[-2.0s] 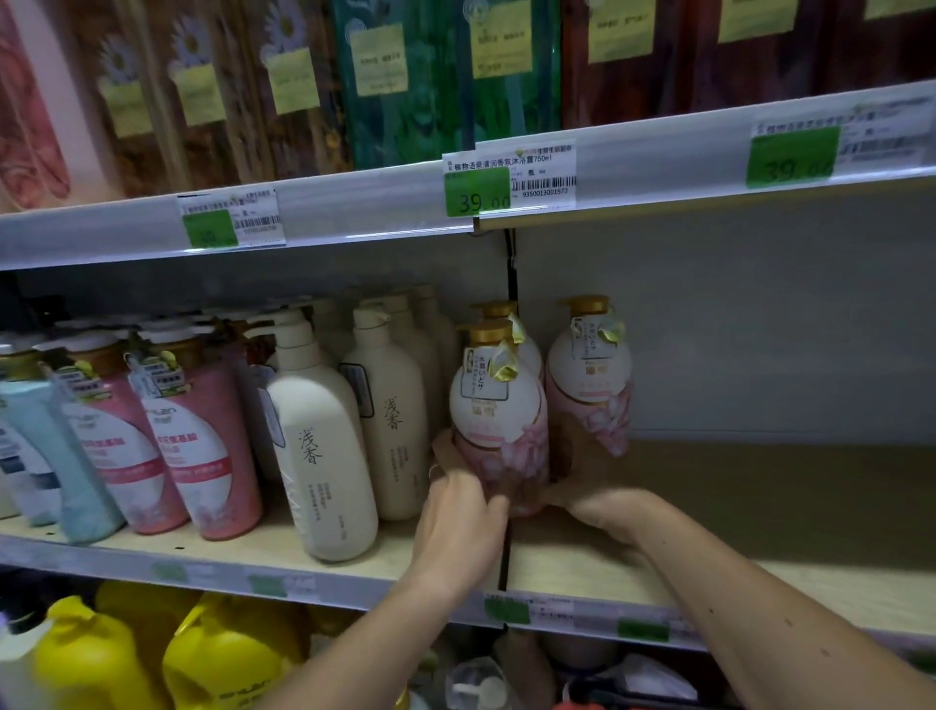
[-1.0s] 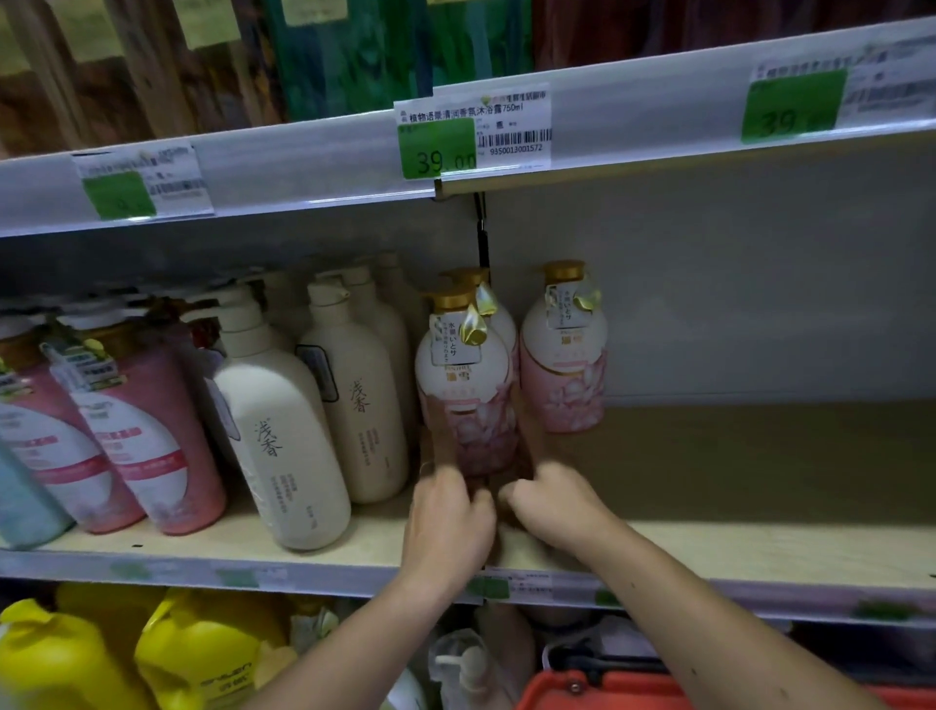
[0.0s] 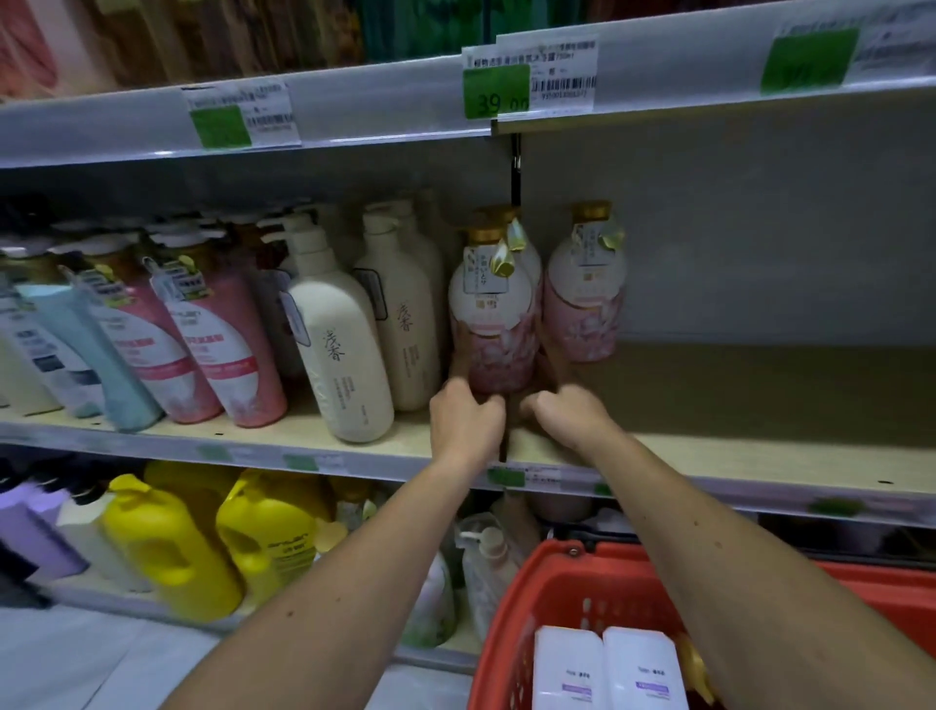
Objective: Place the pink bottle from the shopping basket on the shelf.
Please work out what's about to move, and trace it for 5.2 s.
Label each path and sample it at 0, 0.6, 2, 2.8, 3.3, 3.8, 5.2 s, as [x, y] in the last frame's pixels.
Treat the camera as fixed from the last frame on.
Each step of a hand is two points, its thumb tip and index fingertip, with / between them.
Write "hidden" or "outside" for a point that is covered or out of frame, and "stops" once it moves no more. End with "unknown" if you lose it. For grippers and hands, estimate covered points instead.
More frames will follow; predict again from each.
pink and white pump bottle with gold cap: hidden hidden outside outside outside outside [588, 327]
left hand: [494, 398]/[479, 376] [497, 402]/[480, 376] outside outside outside outside [616, 315]/[569, 306]
right hand: [524, 402]/[530, 416] [516, 413]/[519, 416] outside outside outside outside [581, 390]/[605, 387]

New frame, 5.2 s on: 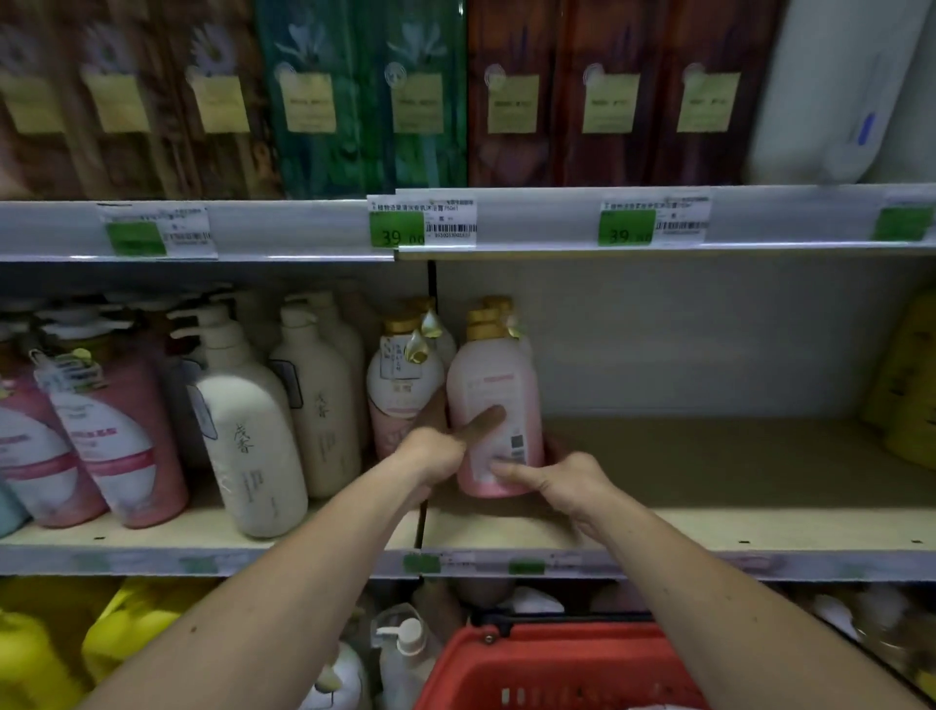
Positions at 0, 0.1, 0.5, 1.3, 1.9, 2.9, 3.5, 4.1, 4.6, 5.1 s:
pink and white pump bottle with gold cap: [494, 410] [496, 411] [499, 410] [501, 406] [507, 411] [495, 404] [496, 398] [495, 396] stops
left hand: [513, 402]/[479, 389] [514, 413]/[478, 387] [515, 432]/[483, 451] [531, 434]/[484, 452] [515, 470]/[501, 470] [479, 467]/[469, 458] [484, 469]/[470, 469] [481, 475]/[468, 472] [559, 516]/[533, 438] outside
right hand: [488, 470]/[514, 463] [489, 474]/[514, 466] [490, 471]/[524, 435] [492, 496]/[527, 443] [491, 487]/[523, 466] [508, 468]/[539, 414] [511, 475]/[528, 415] [519, 475]/[532, 401] [571, 499]/[567, 454] outside

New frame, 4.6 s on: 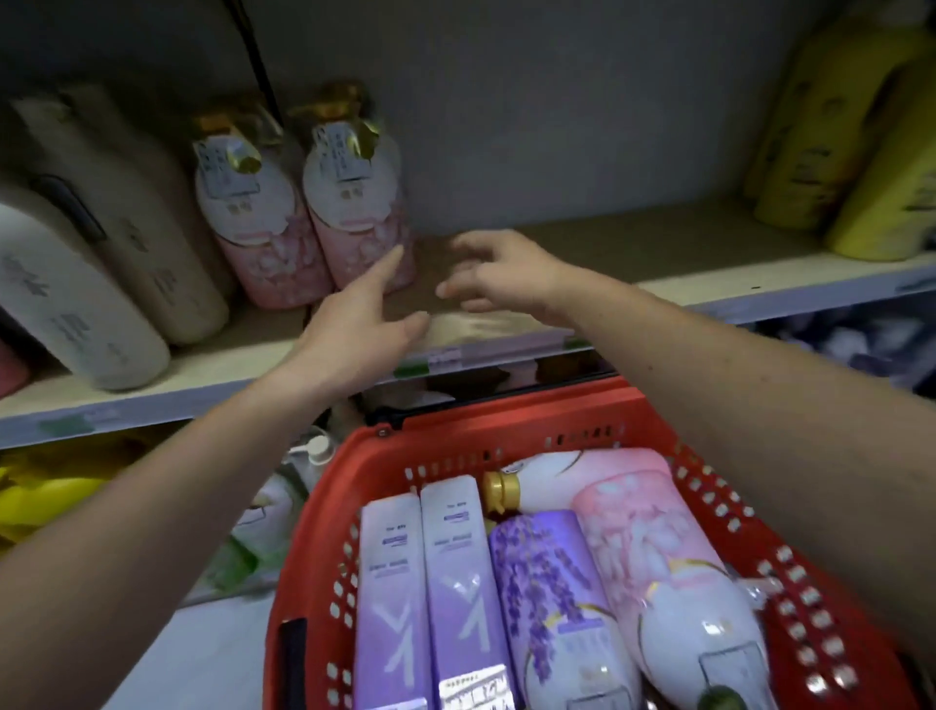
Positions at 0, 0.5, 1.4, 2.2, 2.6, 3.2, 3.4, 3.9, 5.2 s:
pink and white pump bottle with gold cap: [676, 586] [676, 586] [686, 586] [535, 382] [376, 302] [253, 242] [258, 254] [267, 261] [237, 253]
left hand: [425, 312]/[395, 240] [665, 606]/[701, 509] [659, 659]/[685, 564] [520, 386]/[492, 306] [395, 292]/[302, 233] [256, 228]/[216, 228] [272, 242]/[267, 261] [299, 310]/[288, 289] [295, 314]/[189, 284]
right hand: [440, 296]/[440, 257] [665, 464]/[651, 460] [632, 452]/[638, 483] [571, 349]/[544, 417] [443, 299]/[424, 358] [314, 248]/[309, 282] [304, 259]/[293, 284] [304, 326]/[323, 292] [233, 323]/[278, 294]

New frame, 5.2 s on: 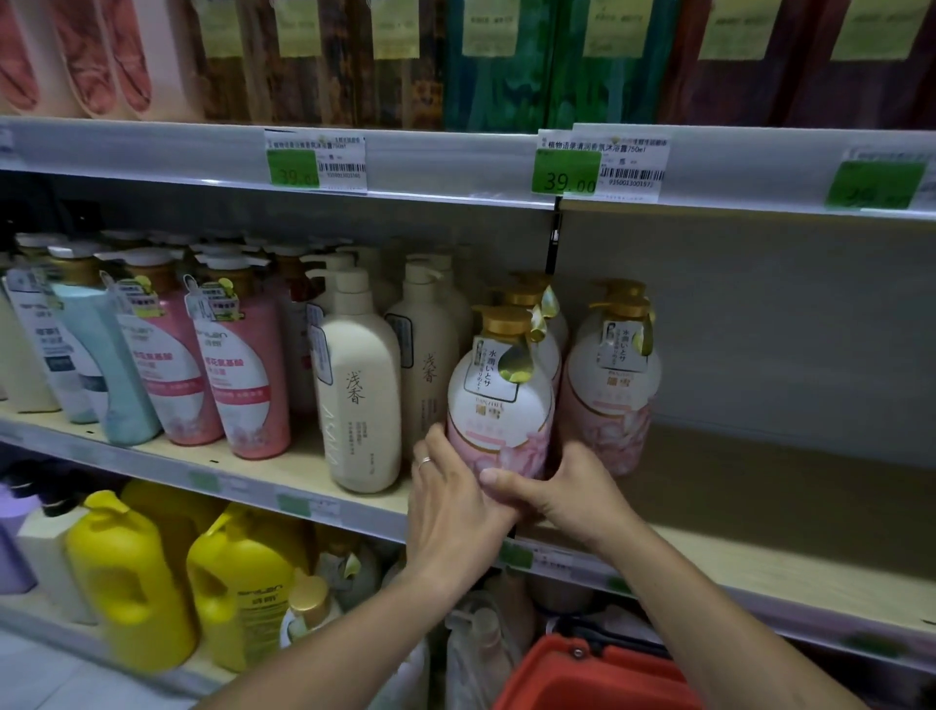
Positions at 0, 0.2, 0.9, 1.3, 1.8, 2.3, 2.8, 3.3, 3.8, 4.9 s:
left hand: [530, 480]/[446, 419] [515, 485]/[439, 427] [499, 494]/[444, 432] [492, 494]/[448, 436] [494, 495]/[454, 433] [459, 500]/[439, 426] [458, 501]/[437, 427] [453, 511]/[443, 429] [496, 516]/[492, 426] outside
right hand: [482, 477]/[510, 450] [493, 472]/[523, 435] [499, 477]/[522, 460] [488, 476]/[516, 464] [482, 491]/[511, 468] [523, 532]/[515, 456] [528, 531]/[514, 460] [524, 528]/[520, 467] [547, 532]/[561, 443] outside

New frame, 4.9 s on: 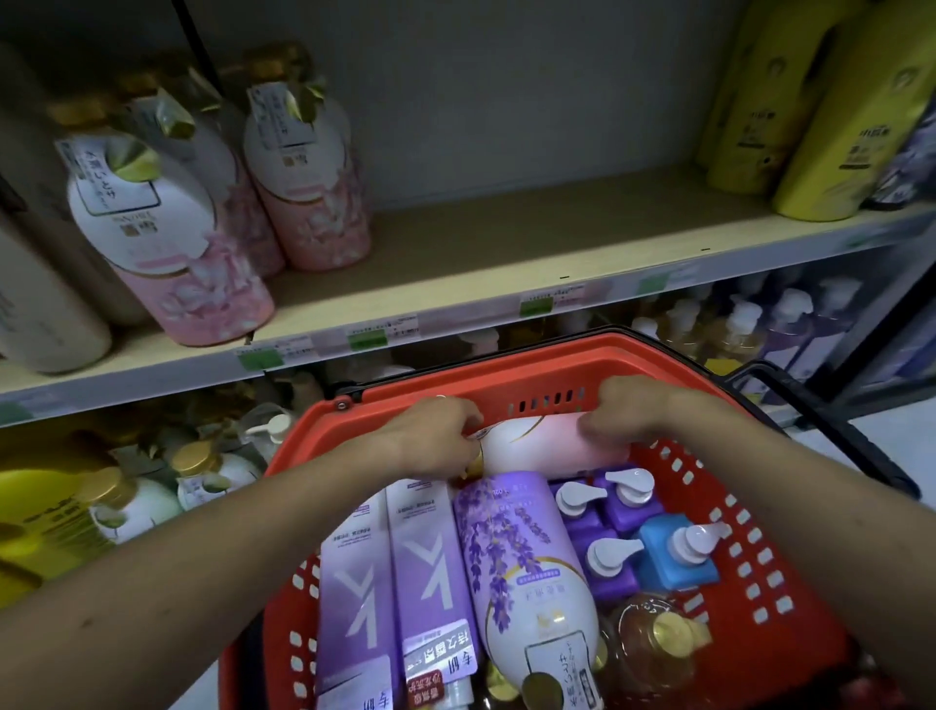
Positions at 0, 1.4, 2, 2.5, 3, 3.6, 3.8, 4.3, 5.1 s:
pink and white pump bottle with gold cap: [541, 445] [521, 354] [431, 278] [314, 201] [323, 213] [310, 211] [308, 213] [312, 217] [305, 221]
left hand: [466, 445]/[476, 427] [514, 317]/[442, 310] [446, 234]/[386, 169] [342, 176]/[253, 128] [344, 193]/[272, 186] [332, 250]/[277, 243] [324, 264]/[274, 245] [321, 221]/[231, 153] [314, 234]/[213, 154]
right hand: [586, 419]/[603, 426] [558, 331]/[540, 366] [459, 283]/[448, 316] [299, 279]/[357, 235] [302, 279]/[364, 248] [323, 282]/[356, 263] [329, 282]/[361, 258] [331, 294]/[360, 256] [314, 303]/[321, 280]

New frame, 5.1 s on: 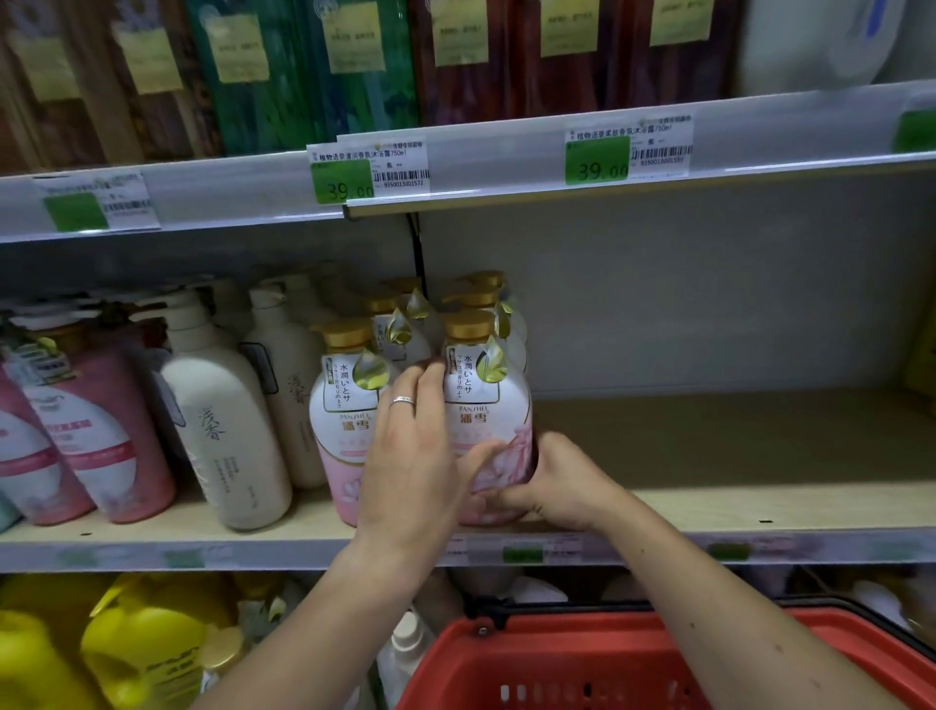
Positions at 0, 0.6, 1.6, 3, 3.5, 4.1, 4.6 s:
pink and white pump bottle with gold cap: [507, 334] [507, 334] [504, 340] [505, 356] [452, 353] stops
left hand: [497, 444]/[428, 367] [482, 424]/[437, 355] [443, 275]/[456, 260] [490, 311]/[485, 309] [391, 290]/[392, 293] [391, 308]/[380, 313] [385, 316]/[380, 319]
right hand: [478, 507]/[484, 478] [479, 510]/[490, 470] [550, 359]/[543, 368] [503, 330]/[498, 335] [451, 236]/[453, 246] [398, 299]/[400, 280] [398, 302]/[388, 287]

